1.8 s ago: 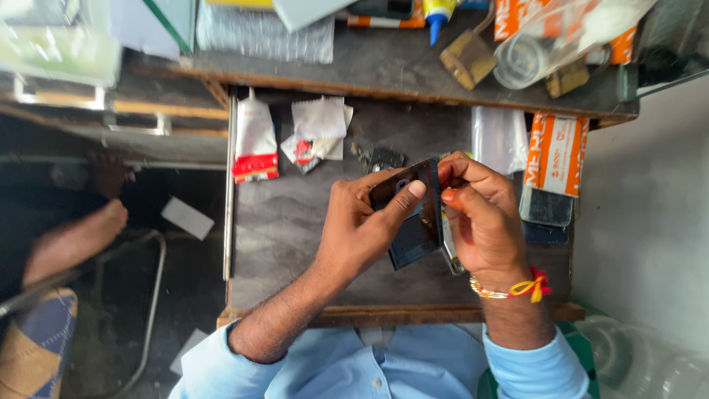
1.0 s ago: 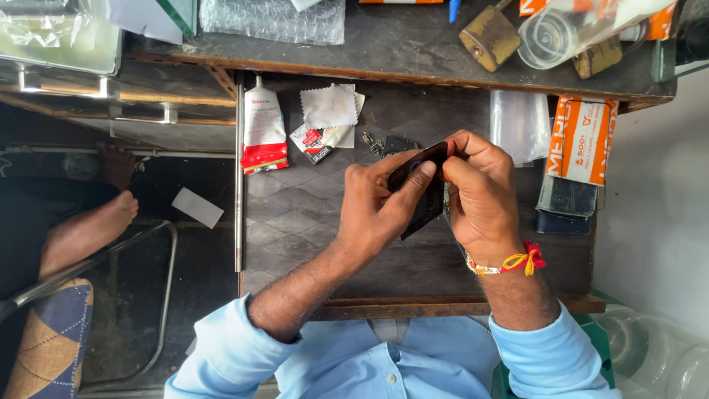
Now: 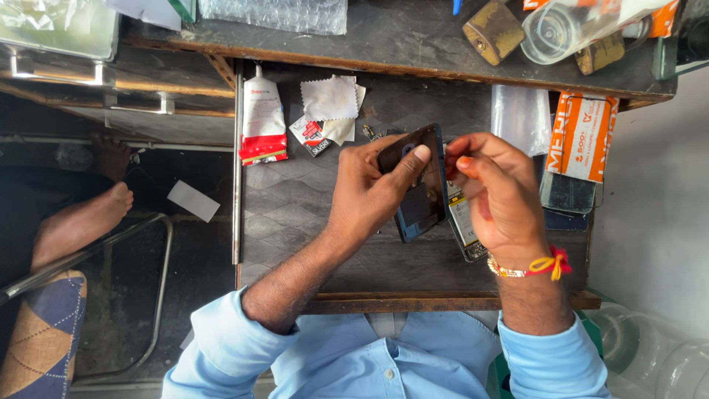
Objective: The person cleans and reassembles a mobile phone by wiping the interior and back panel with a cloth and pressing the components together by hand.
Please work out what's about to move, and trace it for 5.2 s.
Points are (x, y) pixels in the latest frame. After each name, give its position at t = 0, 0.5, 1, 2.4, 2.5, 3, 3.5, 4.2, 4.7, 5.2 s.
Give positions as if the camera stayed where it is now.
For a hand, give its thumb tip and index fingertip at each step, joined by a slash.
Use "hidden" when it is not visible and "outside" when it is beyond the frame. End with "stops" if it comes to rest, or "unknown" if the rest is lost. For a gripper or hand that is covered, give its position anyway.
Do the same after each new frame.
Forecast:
left hand: (427, 150)/(424, 160) (422, 149)/(420, 164) (409, 134)/(410, 148) (428, 155)/(430, 151) (428, 157)/(431, 154) (428, 156)/(431, 154) (426, 154)/(429, 152) (418, 147)/(420, 158) (419, 149)/(421, 158) (429, 155)/(429, 164)
right hand: (465, 162)/(456, 150) (443, 161)/(444, 152) (547, 227)/(547, 224) (446, 158)/(452, 154) (448, 159)/(452, 153) (447, 166)/(456, 156) (452, 157)/(456, 153) (511, 148)/(503, 154) (572, 221)/(584, 211) (459, 167)/(466, 156)

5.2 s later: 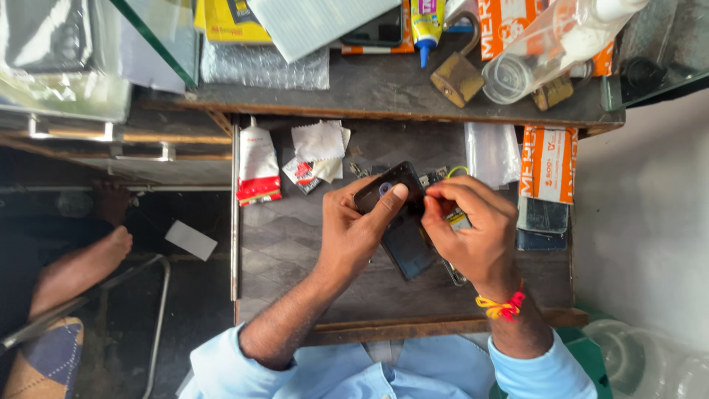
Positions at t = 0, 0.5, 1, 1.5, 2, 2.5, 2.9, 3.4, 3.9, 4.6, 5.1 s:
black phone back panel: (399, 218) (396, 215) (396, 217) (398, 220) (403, 220) (401, 218) (391, 204) (392, 208) (395, 209) (401, 211) (403, 208)
left hand: (403, 190)/(404, 197) (401, 190)/(403, 192) (402, 192)/(406, 193) (398, 189)/(404, 197) (400, 191)/(405, 193) (398, 186)/(402, 192) (410, 198)/(409, 192) (416, 210)/(416, 204) (419, 213)/(420, 199) (409, 226)/(411, 223) (409, 222)/(410, 224)
right hand: (429, 198)/(434, 189) (423, 190)/(429, 186) (421, 192)/(429, 186) (558, 199)/(559, 209) (535, 235)/(536, 231) (453, 246)/(455, 231) (445, 230)/(447, 216) (437, 197)/(436, 186) (425, 197)/(433, 188) (431, 190)/(438, 185) (432, 198)/(436, 189)

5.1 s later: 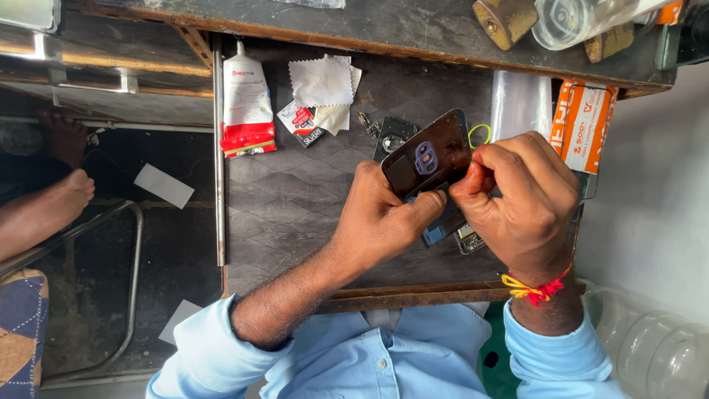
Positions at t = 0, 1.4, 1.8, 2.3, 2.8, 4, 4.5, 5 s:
left hand: (439, 193)/(439, 194) (442, 193)/(448, 188) (442, 193)/(444, 193) (441, 195)/(430, 208) (441, 194)/(444, 189) (445, 200)/(440, 211) (445, 201)/(436, 208) (442, 198)/(431, 216)
right hand: (470, 164)/(481, 155) (473, 149)/(488, 155) (471, 165)/(488, 155) (473, 156)/(493, 152) (671, 188)/(652, 195) (469, 166)/(488, 171) (484, 169)/(488, 167) (467, 162)/(482, 161)

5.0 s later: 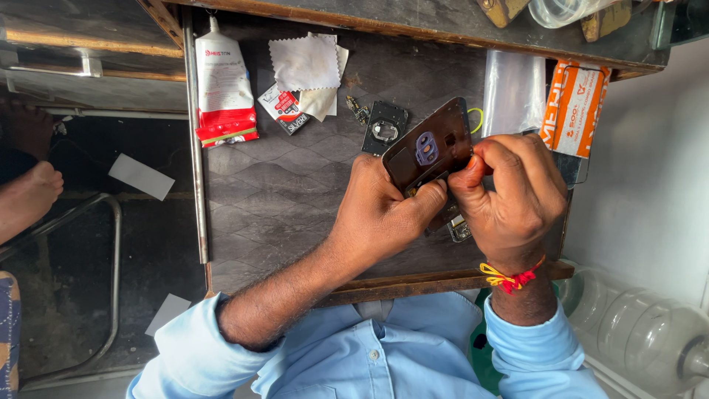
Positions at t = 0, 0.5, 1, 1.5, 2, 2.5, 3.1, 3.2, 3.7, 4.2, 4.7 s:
left hand: (438, 185)/(426, 205) (436, 186)/(433, 199) (438, 181)/(438, 181) (437, 183)/(445, 173) (434, 182)/(436, 190) (436, 183)/(444, 180) (435, 181)/(440, 186) (435, 181)/(441, 181) (435, 181)/(445, 179) (435, 177)/(436, 189) (435, 182)/(434, 188)
right hand: (464, 146)/(480, 145) (507, 148)/(510, 155) outside (498, 179)/(503, 170) (466, 150)/(481, 149) (470, 154)/(481, 147) (478, 154)/(484, 148) (470, 155)/(481, 146) (477, 152)/(485, 145) (466, 146)/(478, 143) (483, 144)/(492, 149)

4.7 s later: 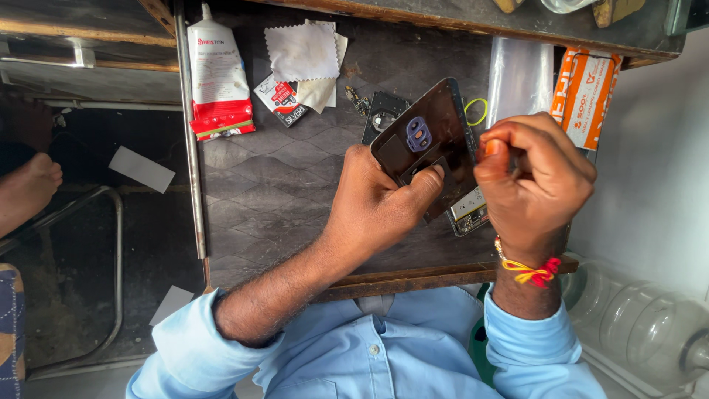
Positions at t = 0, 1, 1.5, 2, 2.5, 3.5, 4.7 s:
right hand: (486, 133)/(496, 139) (486, 182)/(504, 166) (467, 174)/(478, 153) (468, 176)/(478, 156) (468, 179)/(477, 157) (467, 180)/(478, 163) (472, 178)/(482, 166)

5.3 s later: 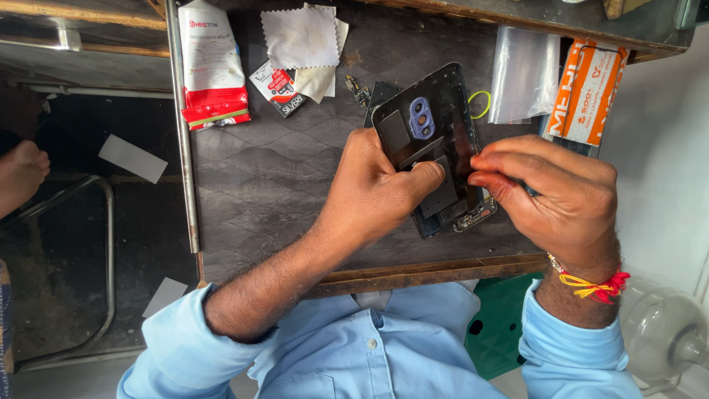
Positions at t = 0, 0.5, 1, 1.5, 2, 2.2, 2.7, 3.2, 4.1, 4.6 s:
black phone back panel: (429, 149) (429, 149) (430, 150) (427, 145) (429, 124) (428, 127) (442, 132) (455, 141) (462, 136) (463, 128)
left hand: (437, 167)/(438, 172) (438, 167)/(433, 178) (436, 171)/(437, 178) (437, 166)/(443, 167) (460, 163)/(459, 154) (453, 164)/(452, 159) (454, 172)/(462, 163) (458, 176)/(464, 165) (459, 174)/(461, 166) (456, 171)/(461, 156)
right hand: (474, 176)/(483, 157) (475, 175)/(485, 158) (477, 174)/(489, 156) (486, 173)/(500, 150) (478, 160)/(488, 147) (477, 154)/(493, 138) (488, 138)/(498, 136) (493, 153)/(501, 142) (496, 149)/(497, 129) (494, 147)/(495, 124)

